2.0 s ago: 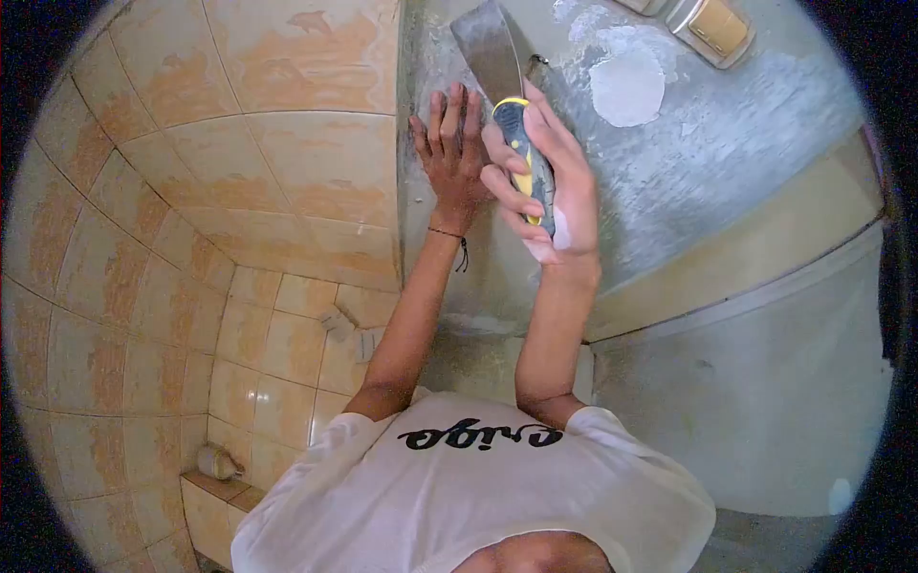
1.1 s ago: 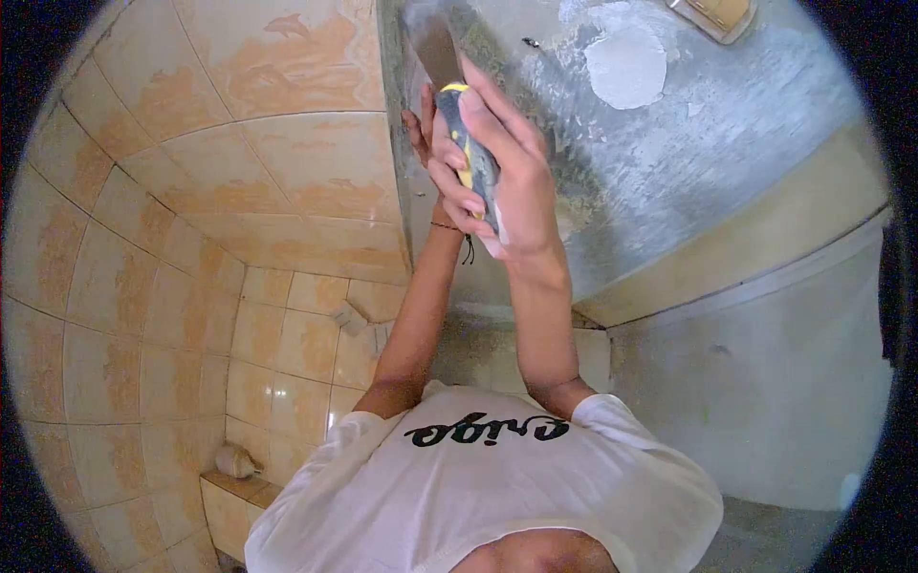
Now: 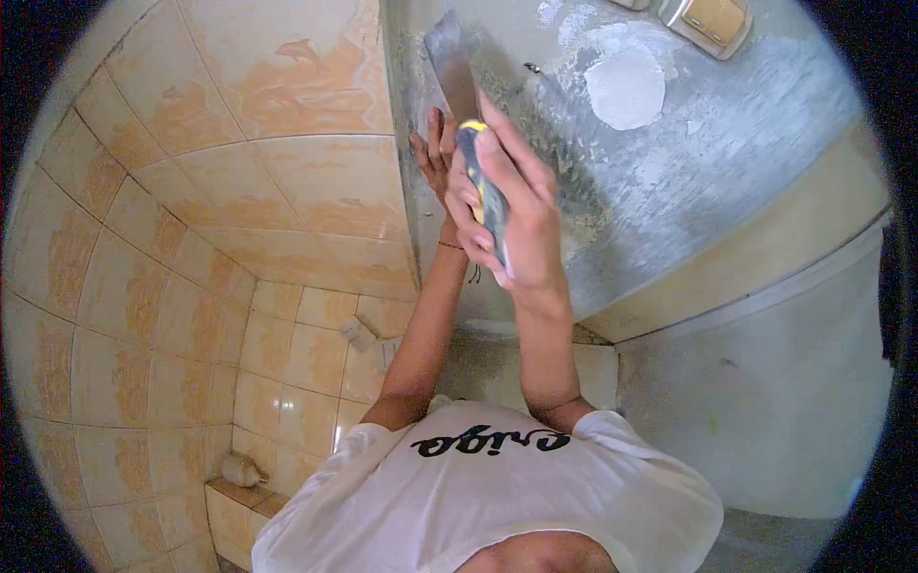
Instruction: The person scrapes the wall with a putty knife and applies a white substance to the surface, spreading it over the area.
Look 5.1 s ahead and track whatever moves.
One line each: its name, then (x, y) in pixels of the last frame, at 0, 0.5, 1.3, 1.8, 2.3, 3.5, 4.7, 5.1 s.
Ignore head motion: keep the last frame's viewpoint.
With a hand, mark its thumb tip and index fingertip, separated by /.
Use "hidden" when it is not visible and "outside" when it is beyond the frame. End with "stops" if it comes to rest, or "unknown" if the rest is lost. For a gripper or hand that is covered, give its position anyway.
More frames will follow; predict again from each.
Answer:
putty knife with grey and yellow handle: (472, 130) (459, 116) (523, 169) (633, 229) (615, 177) (612, 159) (601, 165) (600, 176)
left hand: (484, 139)/(458, 119) (499, 146)/(473, 119) (494, 142)/(465, 112) (554, 156)/(502, 84) (573, 135)/(502, 53) unknown
right hand: (486, 136)/(469, 89) (476, 121)/(450, 85) (552, 175)/(488, 169) (632, 237)/(626, 214) (644, 188)/(618, 138) (638, 172)/(622, 126) (626, 181)/(606, 136) (623, 186)/(606, 143)

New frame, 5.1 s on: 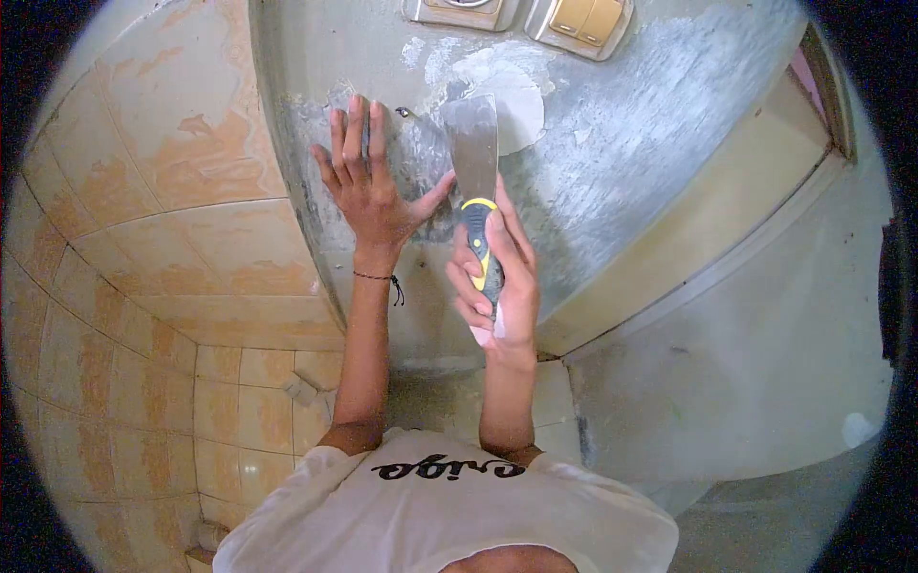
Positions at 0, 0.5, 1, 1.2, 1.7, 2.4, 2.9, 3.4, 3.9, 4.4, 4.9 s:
putty knife with grey and yellow handle: (479, 206) (480, 204) (480, 204) (476, 200) (506, 212) (475, 223) (475, 220) (472, 218) (469, 213) stops
right hand: (500, 213)/(484, 172) (500, 214)/(488, 170) (498, 210)/(484, 169) (494, 208)/(482, 166) (530, 213)/(483, 191) (495, 221)/(471, 187) (497, 216)/(472, 181) (494, 216)/(472, 183) (493, 213)/(475, 176) (490, 206)/(471, 172) (504, 206)/(462, 178)

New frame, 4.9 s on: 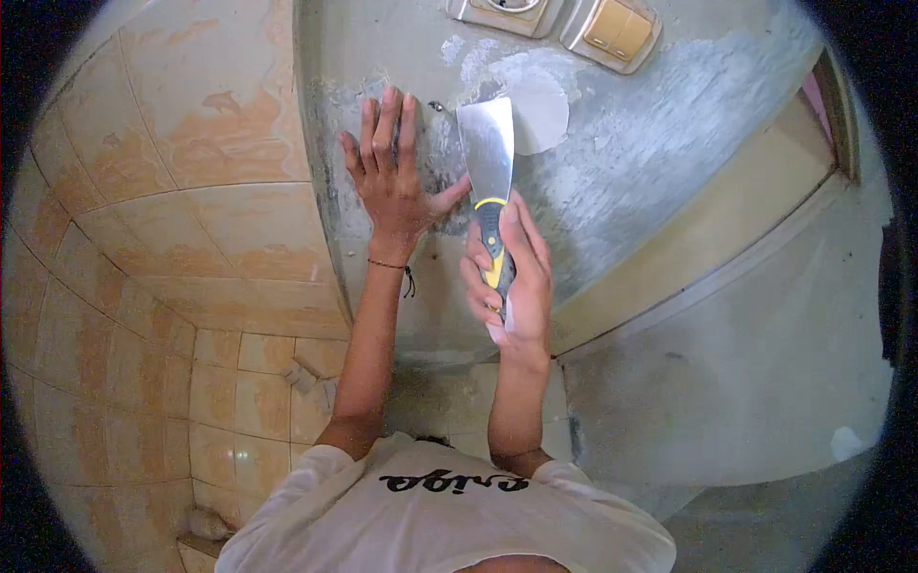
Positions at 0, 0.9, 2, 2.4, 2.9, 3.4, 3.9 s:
right hand: (531, 205)/(489, 175) (504, 233)/(480, 243) (498, 217)/(493, 231) (497, 216)/(492, 213) (492, 215)/(510, 177) (494, 211)/(517, 169) (499, 215)/(520, 172)

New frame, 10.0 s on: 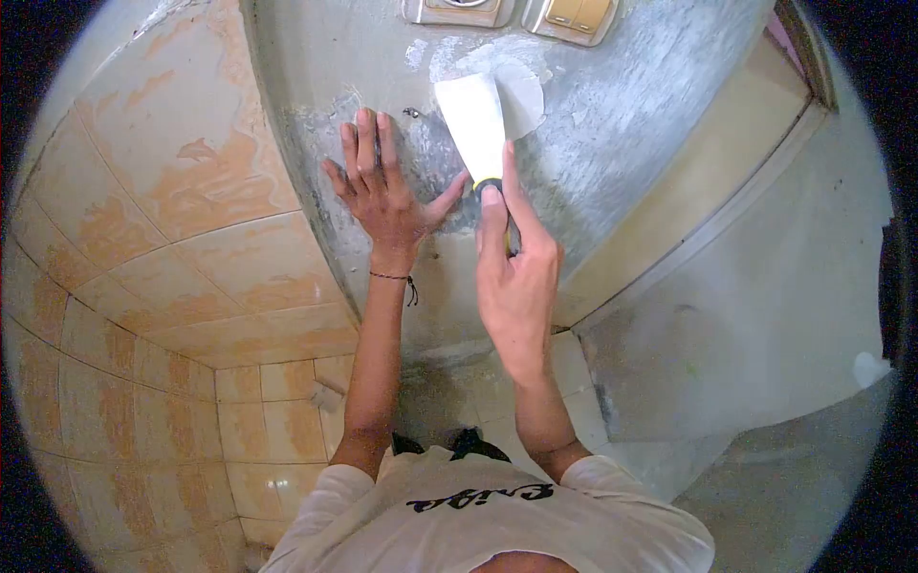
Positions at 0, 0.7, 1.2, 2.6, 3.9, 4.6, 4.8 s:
putty knife with grey and yellow handle: (488, 182) (488, 172) (491, 188) (512, 216) (507, 181) stops
right hand: (494, 196)/(508, 152) (491, 186)/(511, 143) (496, 203)/(509, 165) (518, 233)/(518, 195) (536, 190)/(502, 160) (532, 181)/(493, 162) (528, 185)/(490, 167)

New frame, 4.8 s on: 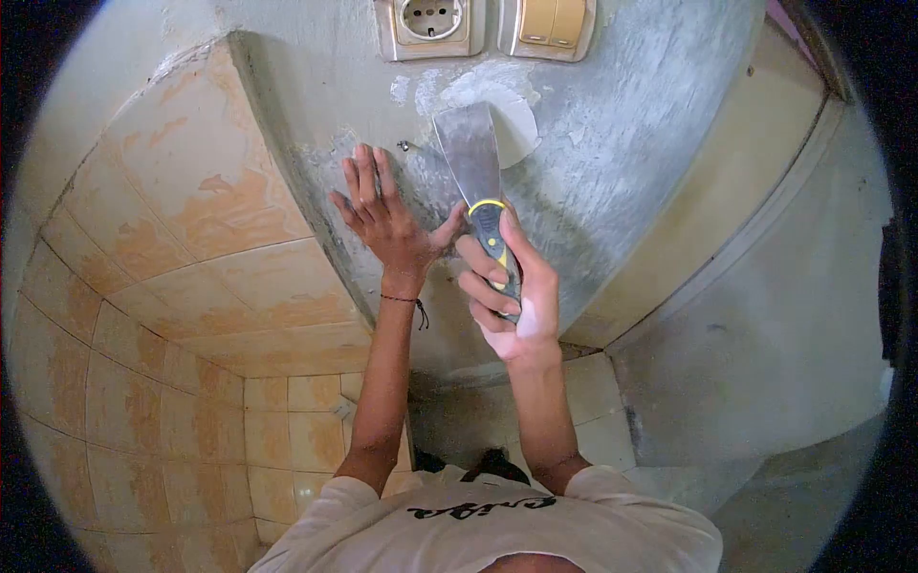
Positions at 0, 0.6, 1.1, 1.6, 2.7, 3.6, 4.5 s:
putty knife with grey and yellow handle: (486, 208) (487, 214) (487, 211) (488, 214) (485, 210) (508, 223) (477, 192)
right hand: (512, 212)/(475, 196) (515, 210)/(478, 214) (510, 212)/(471, 217) (519, 216)/(477, 221) (514, 216)/(473, 217) (535, 230)/(510, 243) (504, 205)/(469, 199)

